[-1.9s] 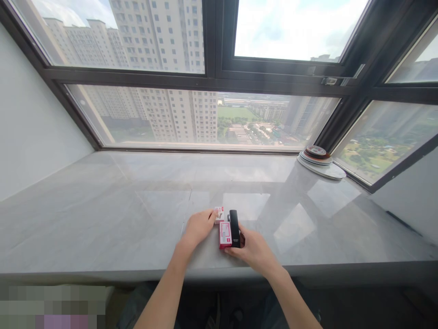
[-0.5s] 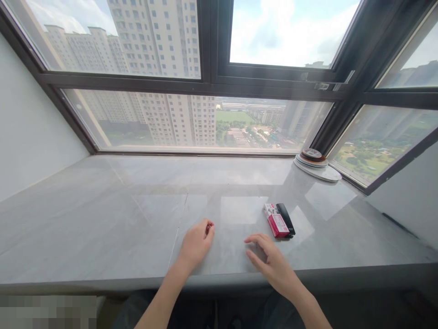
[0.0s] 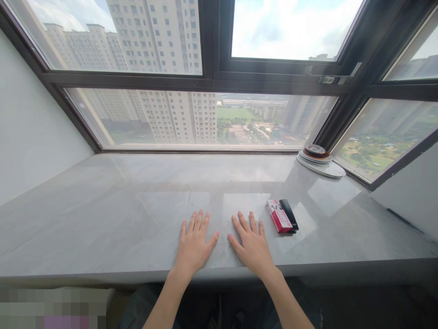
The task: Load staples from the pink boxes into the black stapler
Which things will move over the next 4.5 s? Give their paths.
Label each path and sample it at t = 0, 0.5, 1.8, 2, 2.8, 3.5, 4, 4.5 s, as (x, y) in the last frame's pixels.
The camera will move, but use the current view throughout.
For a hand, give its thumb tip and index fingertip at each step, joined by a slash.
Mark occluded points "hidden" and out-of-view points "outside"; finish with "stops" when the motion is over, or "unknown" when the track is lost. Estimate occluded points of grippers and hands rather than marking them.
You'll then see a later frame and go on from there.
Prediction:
black stapler: (289, 215) (289, 215) (289, 215) (289, 215) (289, 215) (289, 215) (288, 214) (236, 222)
small white staple box: (273, 206) (273, 206) (273, 206) (273, 206) (273, 206) (273, 206) (273, 206) (226, 210)
pink staple box: (283, 219) (283, 219) (283, 219) (283, 219) (283, 219) (283, 219) (283, 219) (227, 226)

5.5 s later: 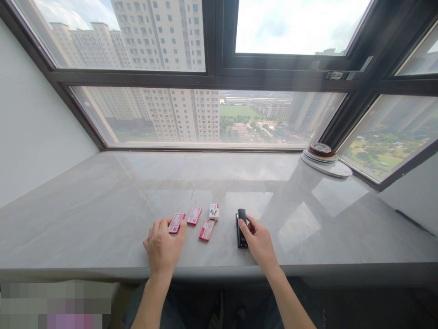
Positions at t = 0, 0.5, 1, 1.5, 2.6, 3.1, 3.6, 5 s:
black stapler: (242, 228) (241, 229) (230, 225) (244, 223) (245, 223) (244, 222) (242, 222) (227, 221)
pink staple box: (176, 223) (173, 240) stops
pink staple box: (207, 229) (215, 236) (225, 244) (222, 240) (225, 241) (223, 241) (222, 241) (232, 239)
left hand: (182, 223)/(176, 220) (218, 228)/(215, 213) (233, 253)/(233, 233) (221, 248)/(224, 230) (223, 247)/(221, 233) (223, 247)/(221, 238) (221, 248)/(218, 238) (229, 239)/(226, 236)
right hand: (243, 222)/(243, 219) (240, 229)/(244, 219) (230, 227)/(226, 215) (275, 216)/(265, 215) (231, 229)/(230, 227) (221, 225)/(219, 226) (230, 243)/(228, 243) (228, 224)/(229, 218)

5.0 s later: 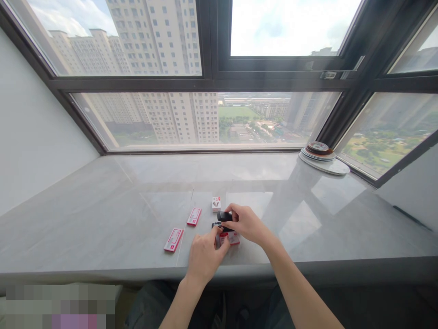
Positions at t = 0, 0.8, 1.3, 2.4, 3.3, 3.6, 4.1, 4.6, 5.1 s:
black stapler: (225, 220) (231, 221) (236, 220) (181, 219) stops
small white staple box: (216, 204) (216, 204) (216, 204) (174, 208) stops
pink staple box: (194, 217) (194, 217) (196, 214) (168, 208) stops
pink staple box: (231, 239) (184, 239) hidden hidden (167, 226) stops
left hand: (228, 238)/(225, 236) (189, 236)/(183, 238) (207, 227)/(202, 210) (174, 220)/(178, 208) (203, 228)/(208, 216) (222, 231)/(221, 214) stops
right hand: (226, 223)/(227, 218) (233, 222)/(234, 218) (238, 221)/(240, 217) (181, 223)/(179, 218) (238, 227)/(236, 213) (234, 232)/(236, 214) stops

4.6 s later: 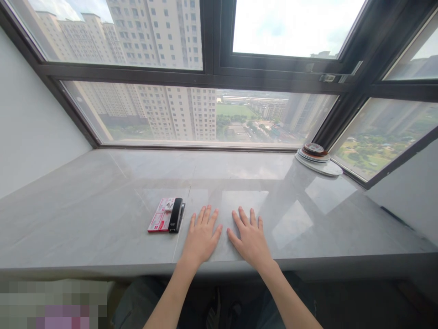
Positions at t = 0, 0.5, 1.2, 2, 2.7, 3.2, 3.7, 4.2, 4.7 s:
black stapler: (176, 215) (176, 215) (176, 215) (176, 215) (176, 215) (176, 215) (176, 215) (184, 213) (226, 216)

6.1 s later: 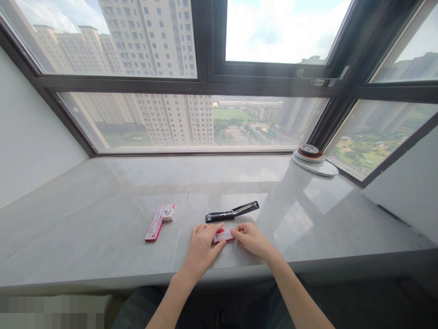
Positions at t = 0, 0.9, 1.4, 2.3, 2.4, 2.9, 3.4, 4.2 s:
black stapler: (233, 213) (233, 213) (233, 213) (238, 220) stops
left hand: (223, 241)/(226, 226) (220, 242)/(223, 225) (217, 234)/(219, 225) (217, 234)/(215, 227) (217, 234)/(216, 227) (218, 233)/(216, 224) (218, 227)/(221, 226) (220, 227)/(223, 221)
right hand: (231, 229)/(237, 240) (230, 232)/(229, 235) (240, 239)/(239, 228) (226, 225)/(223, 224) (225, 225)/(223, 224) (225, 225)/(224, 224) (229, 222)/(229, 225) (223, 218)/(225, 225)

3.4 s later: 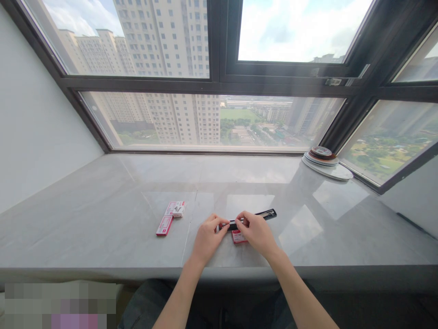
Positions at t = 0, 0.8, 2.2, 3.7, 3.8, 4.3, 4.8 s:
black stapler: (247, 220) (248, 220) (249, 220) (249, 222) (253, 225) (246, 229) (245, 229)
left hand: (228, 226)/(231, 225) (230, 226)/(233, 220) (231, 227)/(230, 223) (231, 247)/(249, 237) (225, 243)/(238, 229) (239, 250)/(238, 221) (174, 230)/(166, 218)
right hand: (239, 221)/(239, 225) (234, 217)/(235, 224) (237, 220)/(239, 226) (250, 224)/(258, 223) (252, 224)/(257, 225) (247, 229)/(247, 229) (250, 226)/(248, 225)

